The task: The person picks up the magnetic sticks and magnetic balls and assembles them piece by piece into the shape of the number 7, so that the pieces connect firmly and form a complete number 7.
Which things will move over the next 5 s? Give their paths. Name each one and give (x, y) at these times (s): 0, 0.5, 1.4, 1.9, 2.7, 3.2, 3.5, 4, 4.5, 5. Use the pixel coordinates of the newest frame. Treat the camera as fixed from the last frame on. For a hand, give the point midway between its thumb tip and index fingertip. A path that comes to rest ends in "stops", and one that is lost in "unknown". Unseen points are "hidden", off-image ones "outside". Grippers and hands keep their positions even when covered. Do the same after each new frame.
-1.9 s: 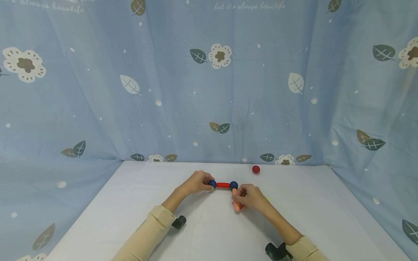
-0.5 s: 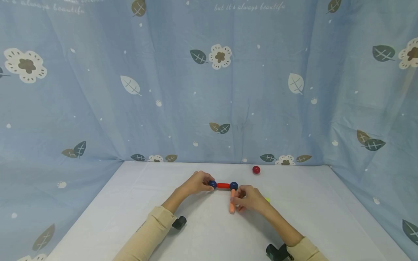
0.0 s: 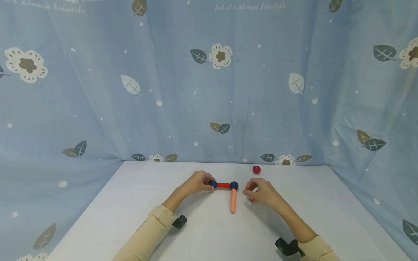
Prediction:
right hand: (244, 193) (254, 192) (259, 199) (260, 200) (261, 201) (261, 202) (261, 203) (259, 205) (259, 205) (256, 204)

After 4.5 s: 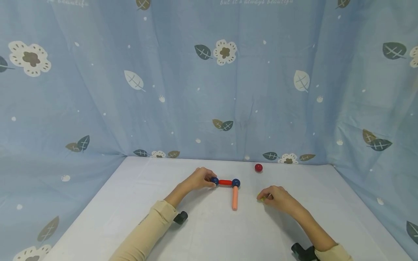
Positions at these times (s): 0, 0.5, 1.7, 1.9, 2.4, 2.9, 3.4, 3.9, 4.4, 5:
yellow-green magnetic stick: (263, 199) (262, 203) (256, 211) (256, 211) (252, 214) (245, 217) (239, 218) stops
right hand: (261, 203) (258, 203) (251, 209) (250, 209) (248, 212) (240, 216) (235, 217) stops

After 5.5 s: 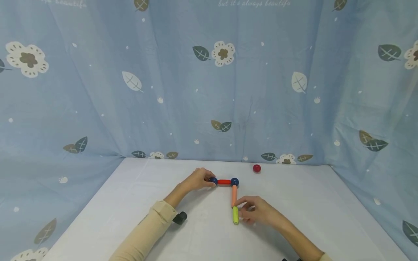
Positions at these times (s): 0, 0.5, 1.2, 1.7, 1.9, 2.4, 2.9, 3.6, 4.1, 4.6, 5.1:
left hand: (214, 183) (215, 180) (233, 196) (236, 200) stops

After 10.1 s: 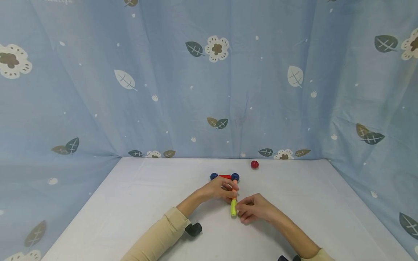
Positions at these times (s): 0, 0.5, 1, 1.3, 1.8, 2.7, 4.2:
right hand: (235, 209) (240, 205) (247, 194) (252, 190) (255, 186) (259, 178) (257, 166)

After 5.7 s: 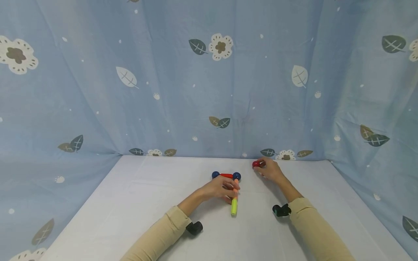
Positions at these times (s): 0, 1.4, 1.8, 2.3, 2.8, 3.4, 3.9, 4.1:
red magnetic ball: (256, 165) (254, 172) (252, 176) (251, 182) (250, 189) (245, 199) (243, 206) (243, 209)
right hand: (256, 166) (253, 175) (251, 179) (250, 185) (248, 192) (244, 202) (241, 209) (241, 213)

